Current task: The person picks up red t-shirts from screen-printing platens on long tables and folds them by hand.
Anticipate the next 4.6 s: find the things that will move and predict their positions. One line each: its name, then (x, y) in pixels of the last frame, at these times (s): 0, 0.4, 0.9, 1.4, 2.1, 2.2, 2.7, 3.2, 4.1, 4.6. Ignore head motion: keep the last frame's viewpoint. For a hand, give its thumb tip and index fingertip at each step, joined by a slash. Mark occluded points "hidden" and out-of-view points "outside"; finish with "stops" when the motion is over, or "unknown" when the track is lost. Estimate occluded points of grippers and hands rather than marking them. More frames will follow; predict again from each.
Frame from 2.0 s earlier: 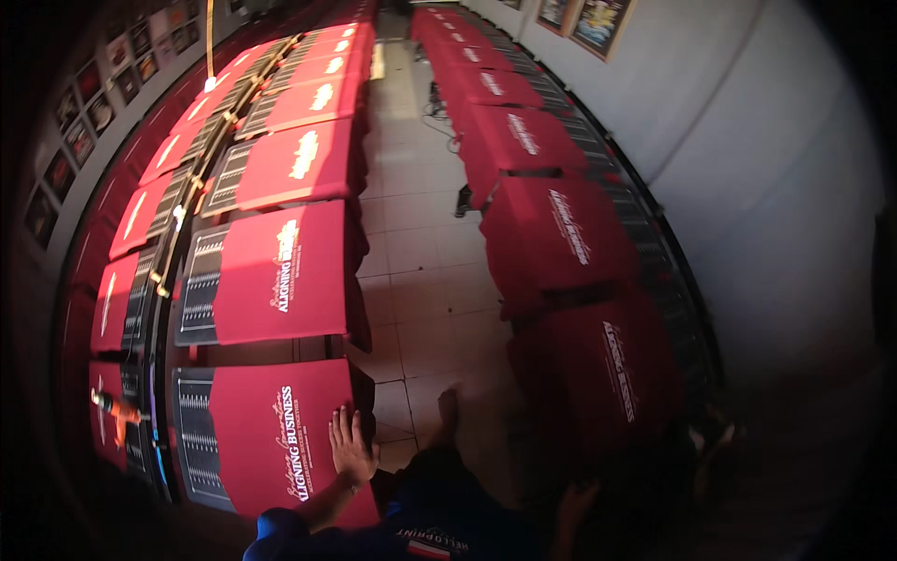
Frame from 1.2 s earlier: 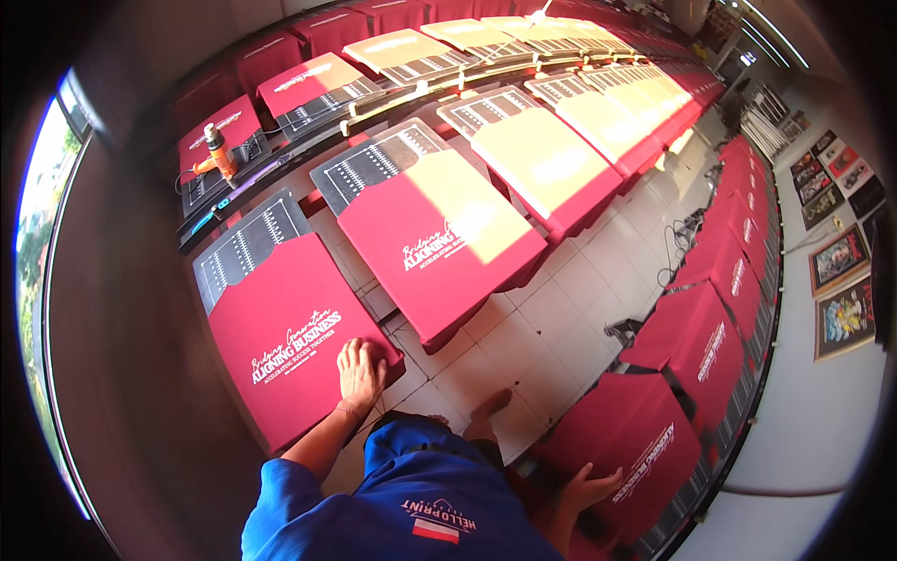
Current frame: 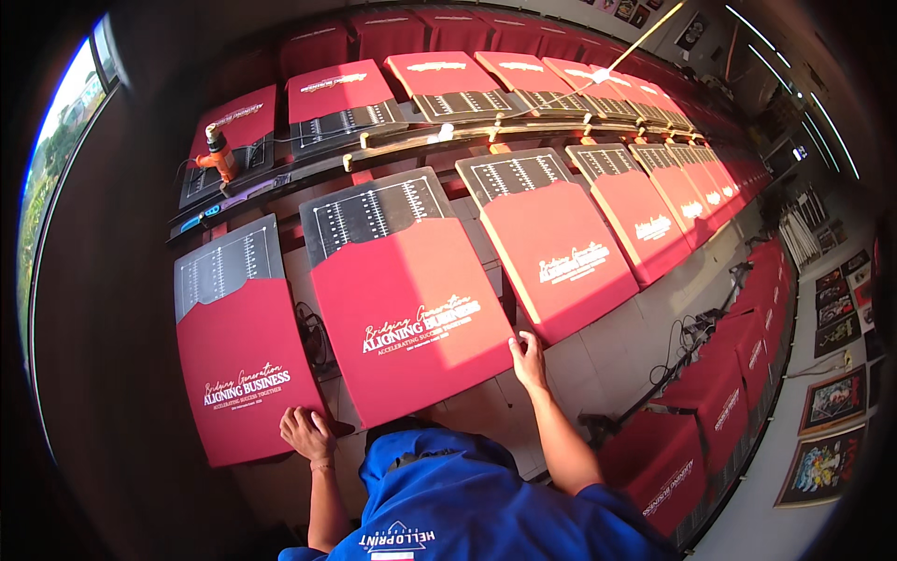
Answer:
bunch of red printed t-shirts: (413, 320) (413, 322) (420, 334) (425, 306) (188, 296) (184, 298) (161, 393) (233, 397) (244, 407) (283, 393)
left hand: (313, 412)/(299, 407) (310, 376)/(304, 371) (357, 430)/(375, 423) (296, 366)/(315, 353) (76, 339)/(80, 323) (81, 320)/(86, 307) (135, 454)/(138, 441) (227, 483)/(232, 482) (199, 472)/(205, 465) (193, 355)/(212, 309)
right hand: (513, 340)/(522, 333) (518, 328)/(504, 340) (530, 379)/(516, 385) (562, 266)/(547, 258) (278, 174)/(292, 157) (271, 177)/(280, 163) (292, 397)/(288, 380) (368, 445)/(367, 442) (350, 439)/(345, 430) (494, 559)/(497, 524)

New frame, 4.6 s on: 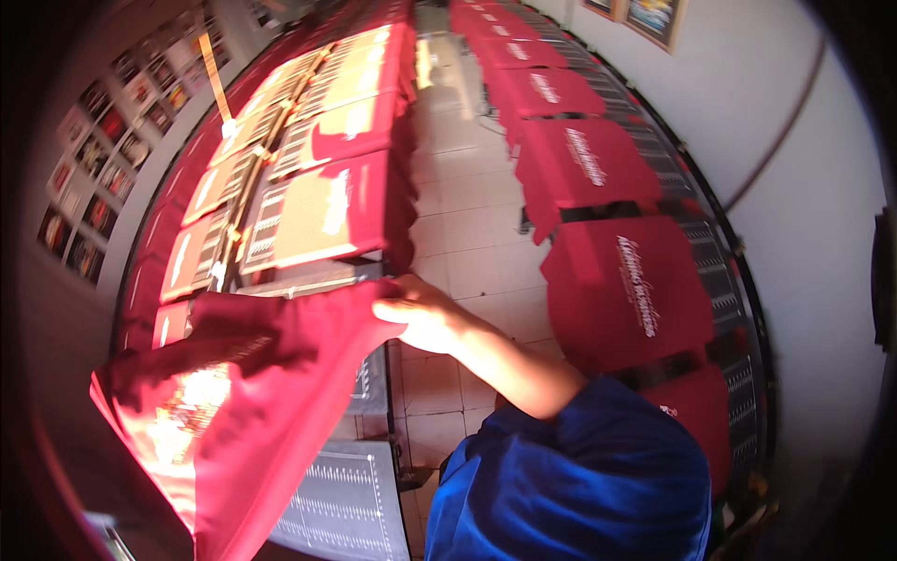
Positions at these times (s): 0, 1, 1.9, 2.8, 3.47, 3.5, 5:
bunch of red printed t-shirts: (238, 407) (758, 468) (651, 458) (746, 414) (697, 210) (713, 196) (627, 259)
left hand: (173, 413)/(166, 392) (799, 301)/(799, 296) (560, 395)/(562, 393) (705, 305)/(713, 310) (674, 94)/(679, 98) (673, 89)/(680, 95) (581, 185)/(588, 199)

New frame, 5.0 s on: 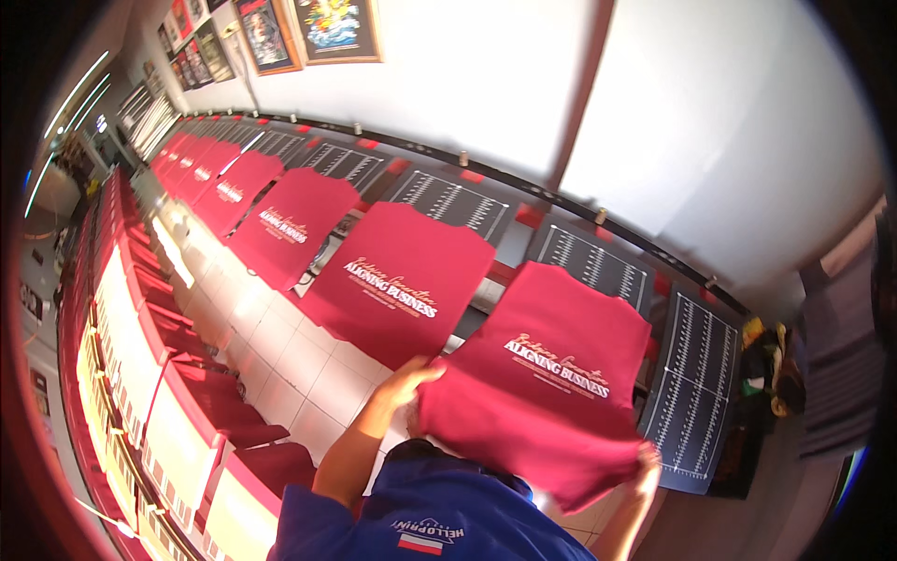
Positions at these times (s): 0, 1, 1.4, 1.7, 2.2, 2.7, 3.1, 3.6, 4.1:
bunch of red printed t-shirts: (547, 386) (334, 183) (343, 269) (384, 304) (402, 287) (348, 220) (224, 148) (226, 150) (251, 218)
left hand: (442, 368)/(456, 364) (255, 137)/(269, 130) (272, 254)/(285, 249) (296, 323)/(303, 322) (318, 292)/(335, 308) (287, 184)/(296, 181) (196, 121)/(205, 102) (209, 116)/(215, 99) (211, 224)/(219, 212)
right hand: (644, 452)/(642, 444) (545, 212)/(535, 201) (461, 355)/(468, 345) (444, 408)/(449, 401) (454, 370)/(442, 365) (481, 269)/(488, 268) (294, 158)/(314, 142) (275, 127)/(286, 123) (276, 272)/(286, 270)

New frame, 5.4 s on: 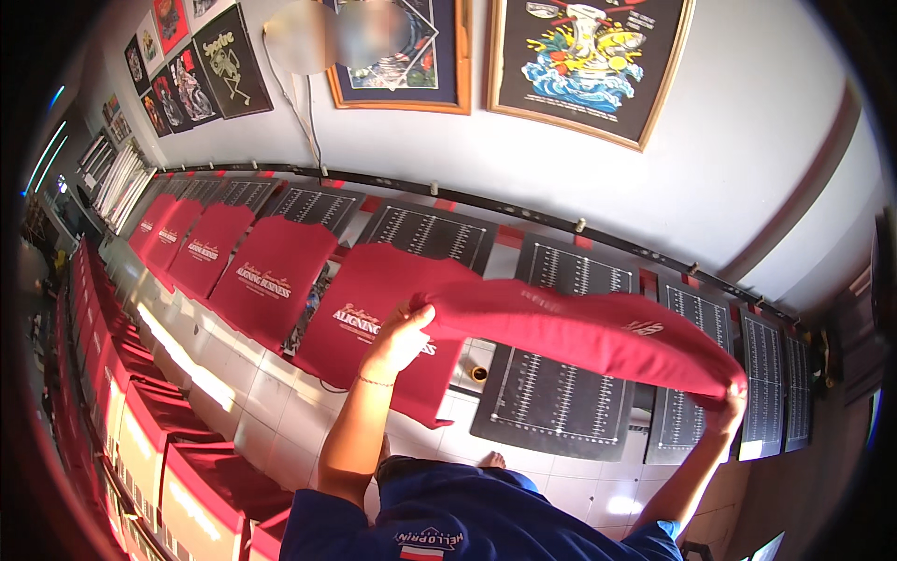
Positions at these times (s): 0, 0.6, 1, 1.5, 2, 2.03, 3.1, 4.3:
bunch of red printed t-shirts: (582, 330) (367, 294) (344, 284) (399, 361) (408, 340) (403, 336) (233, 253) (290, 290)
left hand: (427, 309)/(438, 310) (257, 193)/(270, 186) (224, 262)/(237, 254) (290, 390)/(297, 384) (310, 355)/(327, 366) (303, 362)/(319, 371) (172, 187)/(179, 187) (217, 299)/(219, 290)
right hand: (729, 389)/(725, 361) (559, 275)/(555, 268) (499, 345)/(498, 326) (460, 450)/(460, 446) (465, 406)/(455, 400) (461, 413)/(454, 407) (307, 204)/(332, 192) (310, 356)/(328, 358)

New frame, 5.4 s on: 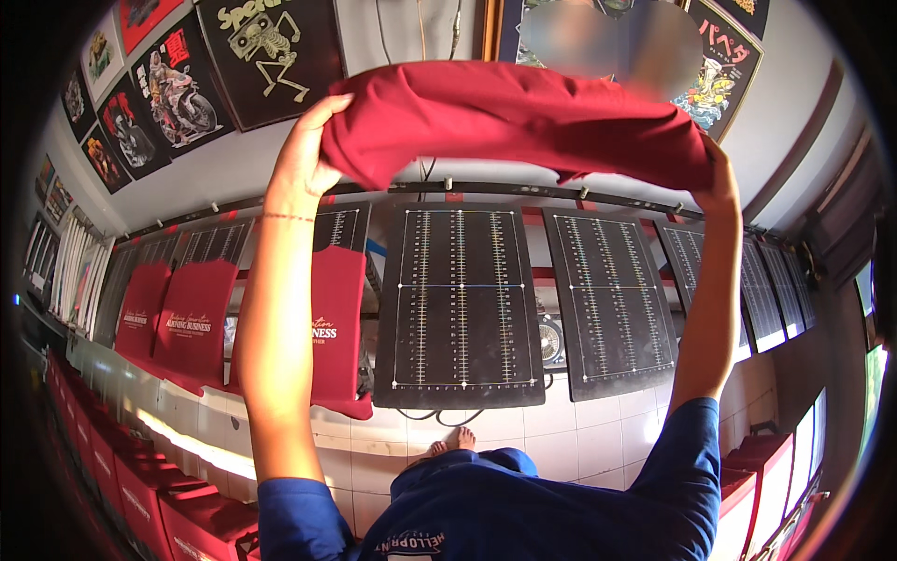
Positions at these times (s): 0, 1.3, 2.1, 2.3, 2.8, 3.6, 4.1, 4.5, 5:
bunch of red printed t-shirts: (519, 126) (507, 399) (507, 399) (507, 399) (507, 399) (516, 340) (516, 323) (523, 338) (404, 337)
red printed t-shirt: (325, 325) (296, 336) (460, 251) (525, 301) (552, 302) (518, 327) (517, 320) (524, 338) (403, 338)
left hand: (340, 102)/(362, 94) (235, 398)/(245, 390) (259, 179)/(275, 160) (380, 170)/(388, 166) (419, 311)/(418, 292) (420, 398)/(412, 380) (434, 339)/(421, 336) (419, 336)/(429, 332) (256, 279)/(265, 283)
right hand: (699, 144)/(685, 128) (342, 409)/(348, 418) (683, 214)/(668, 199) (668, 209)/(654, 210) (696, 328)/(685, 314) (610, 409)/(608, 412) (602, 346)/(609, 343) (641, 335)/(632, 329) (574, 268)/(560, 269)

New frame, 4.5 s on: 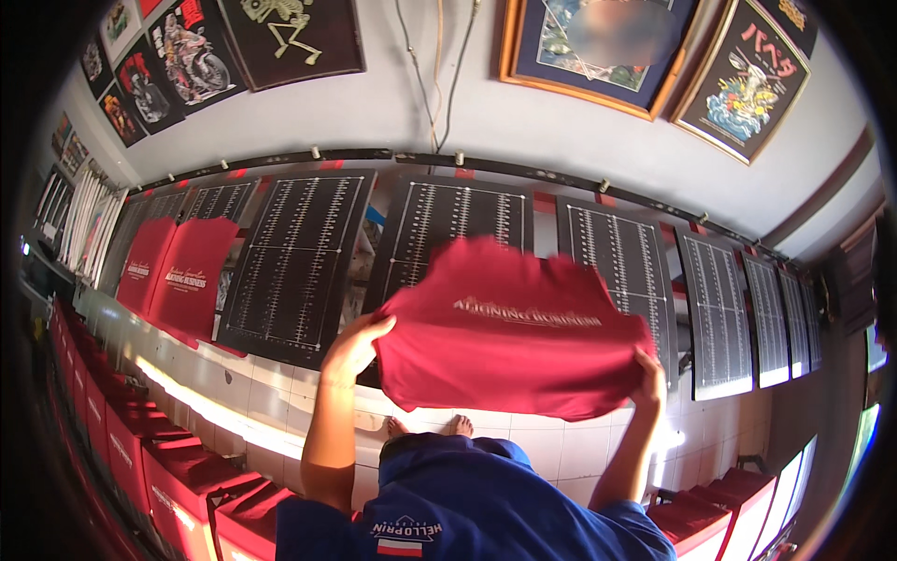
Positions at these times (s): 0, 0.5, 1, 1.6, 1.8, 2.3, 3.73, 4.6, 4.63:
bunch of red printed t-shirts: (512, 334) (378, 318) (364, 276) (374, 285) stops
red printed t-shirt: (512, 334) (377, 318) (363, 277) (367, 282) (367, 282) (367, 282) hidden hidden hidden
red printed t-shirt: (191, 278) (191, 278) (191, 278) (191, 278) (191, 278) (200, 280) (280, 283) (359, 283) (360, 284)
left hand: (394, 318)/(407, 314) (231, 244)/(240, 248) (266, 303)/(268, 304) (190, 319)/(193, 317) (155, 324)/(159, 323) (165, 291)/(176, 298) (212, 169)/(219, 178) (274, 324)/(270, 322) (274, 325)/(271, 323)
right hand: (639, 350)/(631, 342) (569, 269)/(553, 268) (465, 335)/(474, 330) (256, 315)/(264, 302) (210, 320)/(231, 319) (231, 320)/(237, 330) (442, 232)/(446, 232) (475, 370)/(474, 373) (476, 371)/(476, 373)

